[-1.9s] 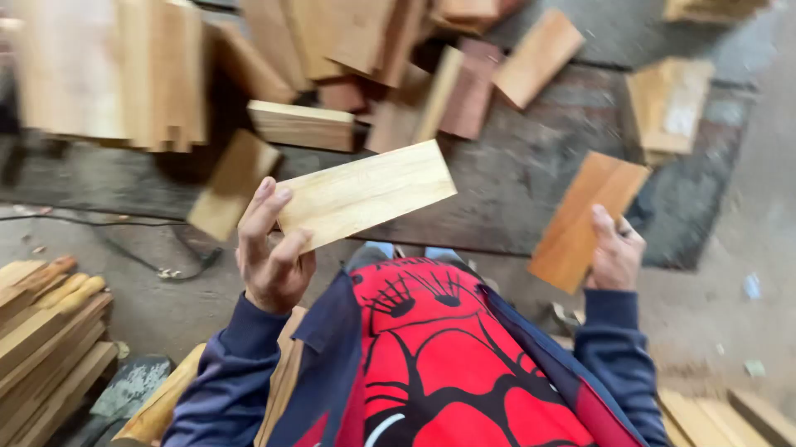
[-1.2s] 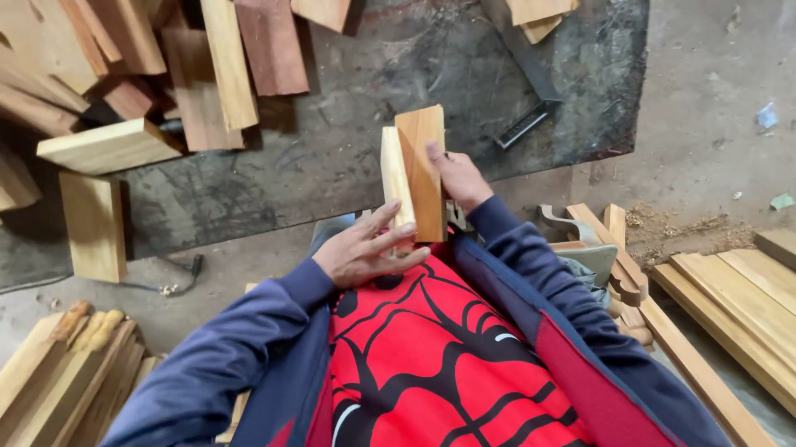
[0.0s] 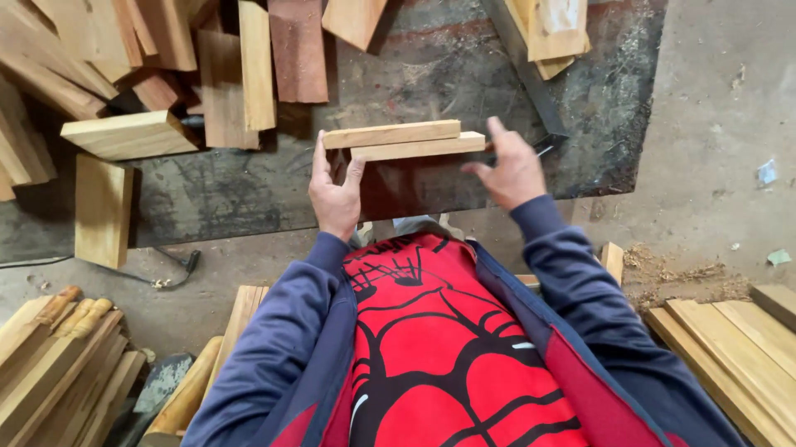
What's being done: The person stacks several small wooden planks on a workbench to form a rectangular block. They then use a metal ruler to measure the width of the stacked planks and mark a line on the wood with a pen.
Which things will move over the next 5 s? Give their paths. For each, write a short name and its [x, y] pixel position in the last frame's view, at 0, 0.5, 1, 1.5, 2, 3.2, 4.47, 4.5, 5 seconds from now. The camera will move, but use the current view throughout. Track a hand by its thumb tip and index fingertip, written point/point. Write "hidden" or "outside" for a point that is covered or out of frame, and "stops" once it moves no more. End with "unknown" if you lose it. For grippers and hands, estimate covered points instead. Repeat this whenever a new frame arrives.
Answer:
pale wooden plank: [418, 148] [401, 143] [402, 118] stops
orange-brown wooden plank: [392, 133] [395, 128] [399, 103] stops
light yellow wooden plank: hidden hidden hidden outside outside [120, 214] [247, 172] [257, 172] [402, 158]
light tan wooden plank: hidden hidden hidden hidden outside outside [188, 179] [202, 177] [397, 176]
left hand: [358, 157]/[318, 131] [341, 152]/[328, 134] [330, 128]/[319, 110] outside outside outside [200, 212]/[194, 179] [234, 222]/[223, 182] [383, 172]/[399, 154]
right hand: [469, 170]/[492, 118] [444, 140]/[460, 105] [441, 125]/[454, 107] [462, 168]/[483, 153] [290, 209]/[302, 188] [200, 205]/[227, 178] [216, 241]/[265, 178] [230, 241]/[279, 178] [430, 189]/[445, 157]

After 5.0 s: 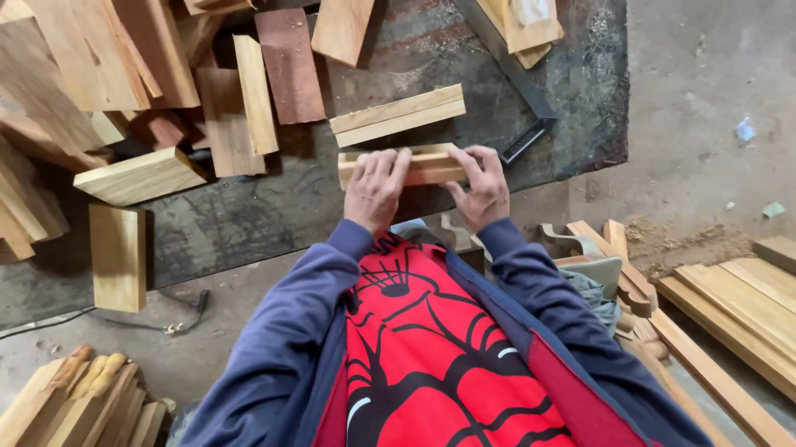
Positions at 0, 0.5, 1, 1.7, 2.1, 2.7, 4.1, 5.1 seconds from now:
pale wooden plank: [400, 125] [400, 125] [402, 118] [399, 121] [400, 142] [409, 156] [360, 181] [360, 181]
orange-brown wooden plank: [396, 109] [396, 109] [398, 103] [395, 107] [395, 128] [406, 140] [343, 171] [343, 171]
light yellow wooden plank: [410, 155] [406, 140] [407, 131] [404, 135] [404, 157] [412, 170] [368, 193] [368, 193]
light tan wooden plank: [410, 171] [411, 154] [413, 144] [409, 149] [408, 169] [415, 182] [374, 206] [374, 206]
left hand: [394, 172]/[408, 151] [367, 162]/[339, 152] [370, 159]/[341, 146] [340, 141]/[325, 127] [344, 144]/[330, 144] [408, 210]/[370, 133] unknown
right hand: [441, 181]/[452, 148] [448, 153]/[467, 111] [452, 143]/[476, 100] [439, 146]/[457, 74] [444, 160]/[456, 96] [455, 206]/[446, 108] [250, 265]/[261, 232] [138, 207]/[142, 206]

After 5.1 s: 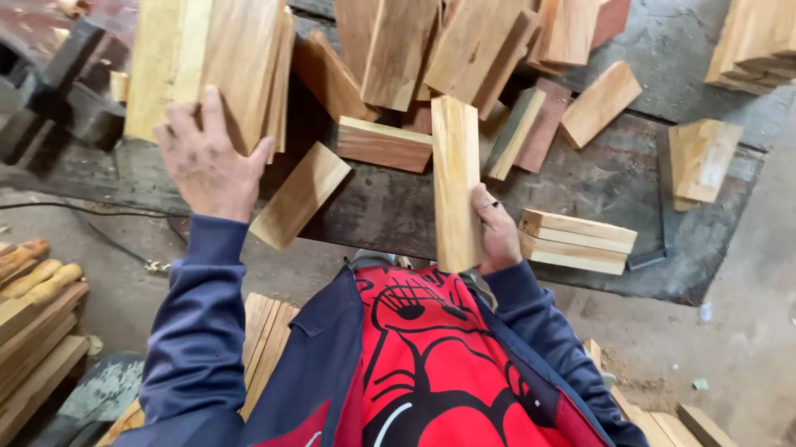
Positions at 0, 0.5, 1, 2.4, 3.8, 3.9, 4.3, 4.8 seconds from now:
pale wooden plank: [580, 237] [580, 237] [580, 237] [580, 237] [622, 245] [628, 244] [625, 244] [644, 248]
orange-brown wooden plank: [581, 225] [581, 225] [581, 225] [581, 225] [622, 233] [628, 233] [623, 233] [648, 238]
light yellow wooden plank: [575, 248] [575, 248] [575, 248] [575, 248] [619, 255] [625, 255] [622, 254] [641, 259]
light tan wooden plank: [572, 260] [572, 260] [572, 260] [572, 260] [617, 265] [623, 265] [621, 264] [640, 270]
yellowish wooden plank: [456, 184] [475, 167] [409, 199] [554, 172] [576, 203] [581, 201] [578, 207] [602, 207]
tan-brown wooden plank: [243, 68] [235, 122] [388, 245] [628, 218] [586, 220] [591, 217] [583, 221] [608, 221]
black and white pen: hidden [434, 247] hidden hidden hidden hidden hidden [673, 311]
left hand: [272, 139]/[209, 90] [191, 202]/[181, 182] [280, 165]/[300, 175] [648, 198]/[575, 152] [575, 200]/[572, 184] [577, 201]/[574, 185] [565, 195]/[565, 190] [629, 210]/[619, 191]
right hand: [477, 188]/[455, 184] [481, 177]/[426, 169] [469, 245]/[435, 255] [655, 269]/[677, 233] [674, 221]/[661, 210] [681, 230]/[676, 210] [672, 220]/[658, 206] [674, 274]/[658, 268]

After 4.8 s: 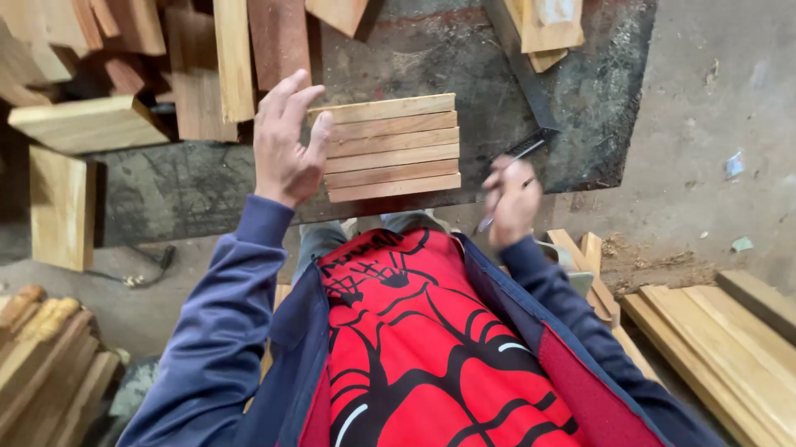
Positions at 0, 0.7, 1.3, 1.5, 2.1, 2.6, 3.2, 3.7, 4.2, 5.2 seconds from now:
orange-brown wooden plank: [392, 142] [409, 139] [387, 139] [387, 139] [387, 139] [387, 139] [387, 139] [387, 139] [384, 138] [381, 138]
light yellow wooden plank: [392, 173] [399, 168] [391, 171] [391, 171] [391, 171] [391, 171] [391, 171] [391, 171] [393, 171] [362, 179]
light tan wooden plank: [394, 187] [399, 184] [396, 185] [396, 185] [396, 185] [396, 185] [396, 185] [396, 185] [395, 185] [364, 193]
yellowish wooden plank: [383, 108] [403, 108] [380, 106] stops
tan-brown wooden plank: [389, 125] [410, 124] [384, 124] stops
metal try square ruler: [524, 75] [524, 75] [511, 53] [515, 82] [248, 119] [289, 111] [294, 113] [302, 120] stops
black and white pen: [489, 220] [436, 243] hidden hidden hidden [519, 142] [533, 140] stops
left hand: [330, 115]/[325, 90] [401, 119]/[396, 84] [370, 193]/[377, 192] [451, 218]/[442, 191] [276, 206]/[283, 203] [291, 180]/[293, 177] [295, 192]/[297, 181] [312, 207]/[306, 198] [302, 207]/[287, 187] [304, 207]/[289, 185]
right hand: [501, 168]/[487, 164] [435, 209]/[431, 195] [519, 132]/[545, 134] [507, 173]/[526, 173] [447, 208]/[450, 191] [497, 149]/[514, 126] [347, 214]/[342, 221] [358, 215]/[358, 220] [445, 104]/[450, 80] [439, 98]/[433, 93]

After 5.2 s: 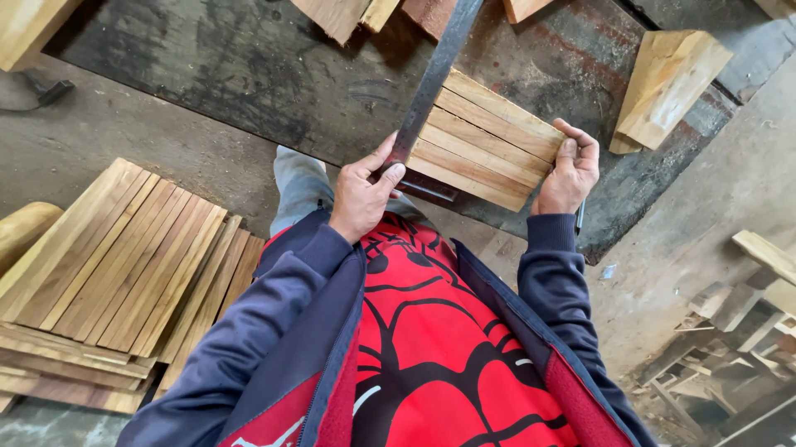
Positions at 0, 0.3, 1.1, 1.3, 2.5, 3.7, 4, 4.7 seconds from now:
metal try square ruler: [435, 75] [435, 75] [437, 86] [436, 88] [436, 87] [432, 88] [427, 95] [432, 90]
right hand: [574, 138]/[572, 130] [558, 170]/[566, 157] [515, 193]/[535, 184] [511, 196]/[536, 196] [538, 182]/[541, 183] [551, 164]/[599, 148] [475, 222]/[528, 120] [484, 200]/[525, 105]

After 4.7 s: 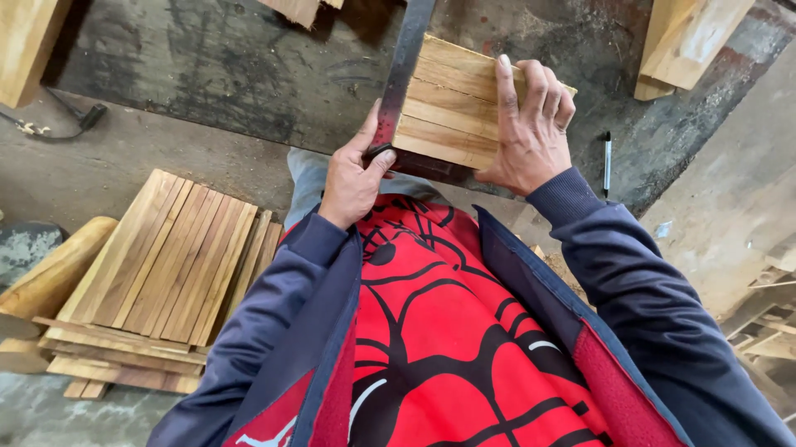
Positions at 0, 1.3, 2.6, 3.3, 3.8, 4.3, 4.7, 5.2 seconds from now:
orange-brown wooden plank: [468, 99] [484, 100] [484, 100] [484, 100] [484, 100] [469, 96] stops
yellowish wooden plank: [483, 65] [501, 59] [501, 59] [501, 59] [501, 59] [479, 55] stops
tan-brown wooden plank: [474, 81] [493, 82] [493, 82] [493, 82] [493, 82] [475, 74] stops
left hand: [392, 152]/[379, 101] [399, 157]/[387, 139] [397, 150]/[396, 145] [397, 151]/[397, 145] [398, 151]/[397, 146] [396, 152]/[391, 146] [399, 156]/[399, 152] [404, 158]/[405, 158]
right hand: [480, 173]/[508, 60] [520, 162]/[527, 152] [514, 168]/[523, 170] [516, 173]/[522, 171] [515, 171]/[545, 158] [466, 185]/[495, 59] [464, 178]/[499, 61] [459, 178]/[498, 61]

